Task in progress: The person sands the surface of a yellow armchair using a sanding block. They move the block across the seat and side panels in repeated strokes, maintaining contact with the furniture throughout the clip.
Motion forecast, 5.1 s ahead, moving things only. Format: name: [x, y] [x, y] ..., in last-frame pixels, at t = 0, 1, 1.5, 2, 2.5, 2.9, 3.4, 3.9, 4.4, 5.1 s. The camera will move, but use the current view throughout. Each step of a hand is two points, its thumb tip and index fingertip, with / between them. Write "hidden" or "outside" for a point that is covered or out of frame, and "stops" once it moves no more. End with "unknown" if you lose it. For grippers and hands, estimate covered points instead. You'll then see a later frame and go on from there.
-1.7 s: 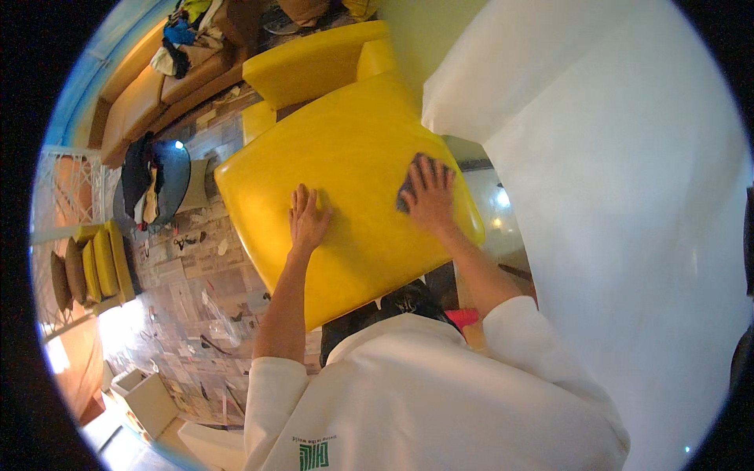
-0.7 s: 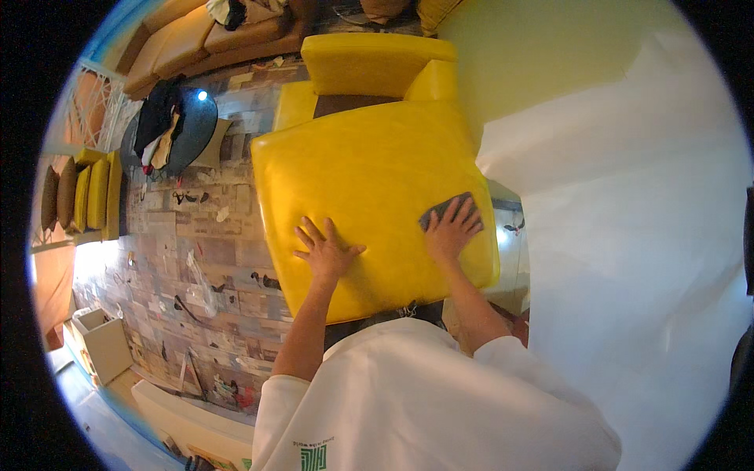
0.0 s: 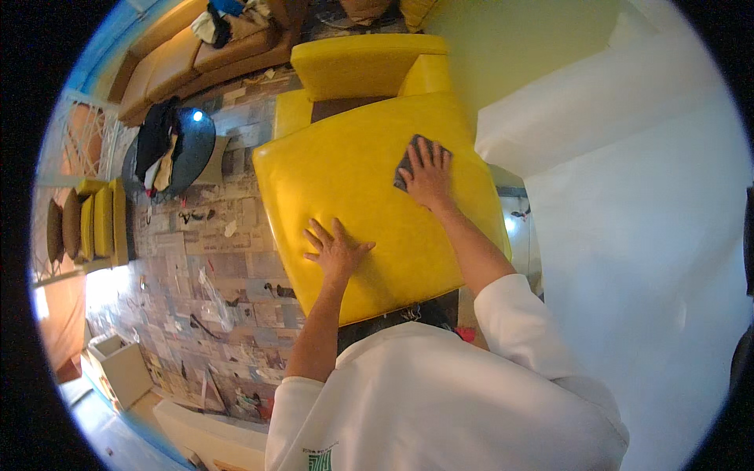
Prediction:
dark gray sanding block: [421, 164] [481, 212] [430, 274] [406, 287] [367, 275] [444, 212] [383, 226] [352, 199] [341, 223] [303, 207]
left hand: [371, 247]/[333, 219] [364, 243]/[325, 211] [367, 237]/[326, 207] [365, 238]/[327, 208] [362, 231]/[330, 213] [356, 227]/[333, 216] [346, 226]/[336, 222] [326, 239]/[314, 231] [310, 270]/[297, 264] [309, 270]/[300, 263]
right hand: [402, 172]/[411, 148] [468, 202]/[488, 194] [414, 266]/[444, 267] [383, 287]/[407, 270] [348, 282]/[361, 255] [419, 217]/[438, 194] [367, 240]/[370, 208] [337, 214]/[343, 184] [330, 242]/[322, 215] [298, 226]/[286, 203]

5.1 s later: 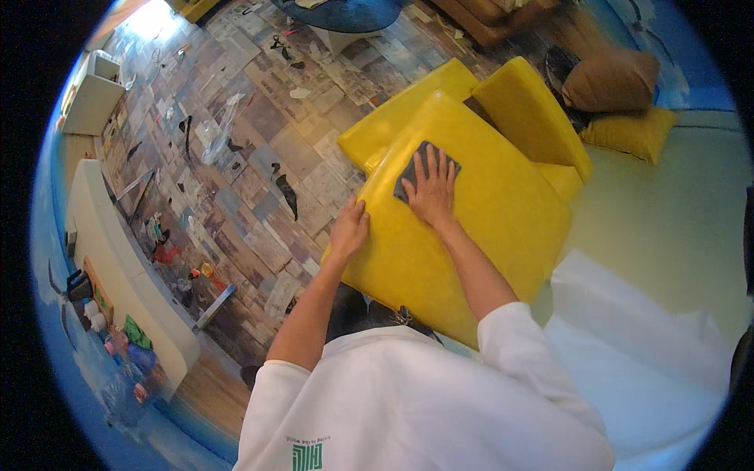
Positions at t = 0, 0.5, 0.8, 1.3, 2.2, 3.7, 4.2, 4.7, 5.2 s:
dark gray sanding block: [426, 173] [366, 202] [359, 215] [405, 154] [383, 286] [382, 204] [372, 201] [362, 259] [476, 326]
left hand: [365, 215]/[360, 200] [310, 221]/[315, 220] [323, 239]/[331, 244] [325, 243]/[339, 249] [309, 246]/[326, 251] [325, 249]/[337, 254] [312, 240]/[327, 255] [320, 224]/[335, 239] [340, 227]/[336, 232]
right hand: [405, 180]/[418, 154] [348, 217]/[354, 198] [344, 231]/[347, 212] [383, 163]/[393, 139] [390, 314]/[374, 302] [366, 222]/[362, 196] [349, 214]/[359, 190] [340, 283]/[345, 257] [456, 320]/[480, 311]

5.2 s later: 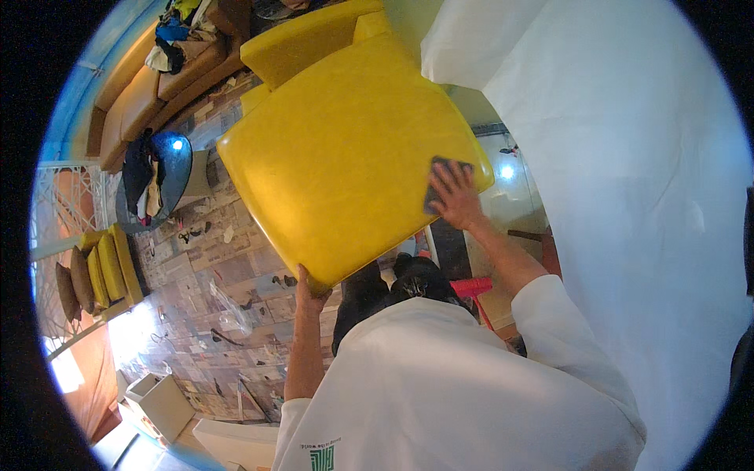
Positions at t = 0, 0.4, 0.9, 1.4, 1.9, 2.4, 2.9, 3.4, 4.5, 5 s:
dark gray sanding block: [448, 185] [422, 197] [306, 242] [354, 208] [294, 179] [328, 183] [375, 173] [431, 178] [441, 191] [452, 135]
left hand: [296, 264]/[312, 266] [298, 263]/[313, 267] [291, 269]/[311, 273] [285, 235]/[284, 237] [292, 232]/[280, 234] [322, 232]/[301, 211] [352, 224]/[326, 197] [352, 217]/[334, 195] [381, 198]/[363, 162] [401, 189]/[385, 151]
right hand: [431, 201]/[430, 173] [402, 212]/[408, 184] [304, 267]/[290, 245] [336, 224]/[338, 197] [279, 199]/[279, 174] [310, 202]/[311, 175] [350, 185]/[363, 159] [404, 181]/[422, 159] [425, 186]/[453, 179] [436, 127]/[456, 119]

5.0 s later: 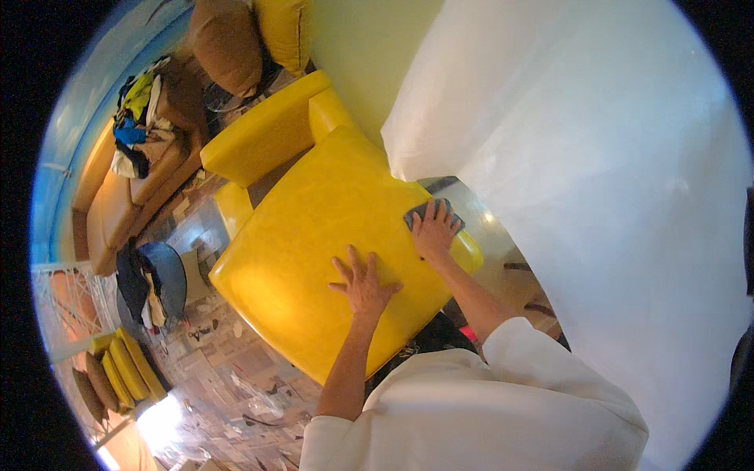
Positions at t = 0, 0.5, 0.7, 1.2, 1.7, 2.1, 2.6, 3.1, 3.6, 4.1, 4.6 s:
dark gray sanding block: [432, 218] [367, 180] [397, 202] [446, 263] [347, 190] [368, 171] [332, 142] [269, 219] [341, 146] [279, 201] [231, 267]
left hand: [398, 288]/[373, 255] [396, 288]/[372, 256] [396, 289]/[372, 256] [397, 288]/[366, 254] [399, 287]/[364, 254] [399, 286]/[366, 256] [404, 285]/[373, 258] [401, 285]/[371, 259] [405, 282]/[376, 258] [317, 309]/[301, 306] [319, 308]/[304, 306]
right hand: [416, 215]/[432, 199] [358, 179]/[369, 155] [384, 202]/[398, 177] [427, 270]/[441, 247] [329, 206]/[337, 175] [354, 175]/[374, 152] [314, 152]/[324, 136] [262, 242]/[254, 217] [325, 158]/[331, 137] [266, 217]/[268, 194] [229, 284]/[218, 265]

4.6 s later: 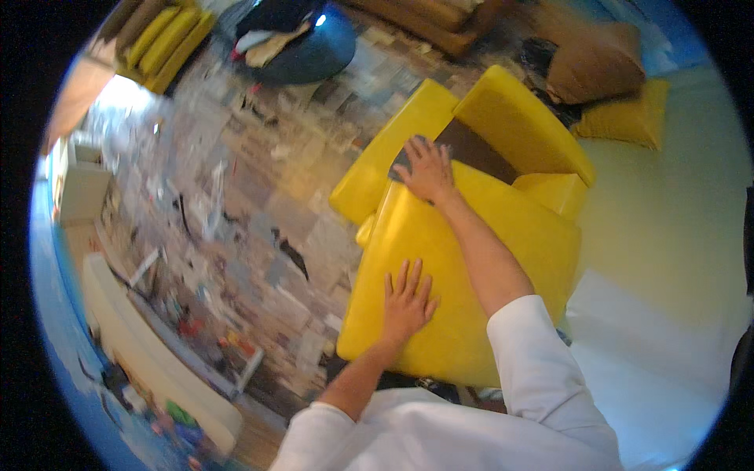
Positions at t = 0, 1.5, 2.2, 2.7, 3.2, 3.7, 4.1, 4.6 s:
dark gray sanding block: [417, 161] [452, 208] [552, 265] [535, 267] [533, 335] [518, 342] [467, 301] [526, 311]
left hand: [436, 298]/[427, 279] [424, 298]/[422, 280] [421, 296]/[418, 277] [420, 293]/[414, 271] [417, 290]/[411, 265] [416, 303]/[414, 272] [412, 323]/[406, 289] [415, 329]/[399, 295]
right hand: [396, 165]/[409, 140] [429, 206]/[440, 181] [544, 254]/[561, 250] [524, 258]/[539, 243] [531, 325]/[544, 325] [517, 332]/[532, 334] [447, 302]/[465, 277] [511, 303]/[535, 293]

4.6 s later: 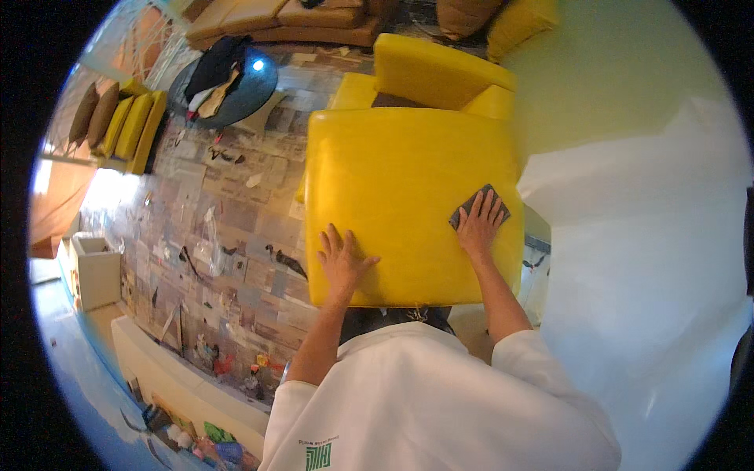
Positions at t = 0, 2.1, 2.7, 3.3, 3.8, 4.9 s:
dark gray sanding block: [478, 210] [435, 285] [331, 238] [433, 251] [479, 246] [488, 281]
left hand: [374, 260]/[348, 231] [324, 269]/[314, 274] [316, 252]/[318, 253] [364, 249]/[357, 224] [386, 249]/[373, 211] [379, 253]/[368, 206]
right hand: [458, 207]/[478, 189] [417, 305]/[414, 281] [318, 257]/[317, 230] [409, 244]/[431, 230] [460, 234]/[482, 225] [481, 268]/[502, 275]

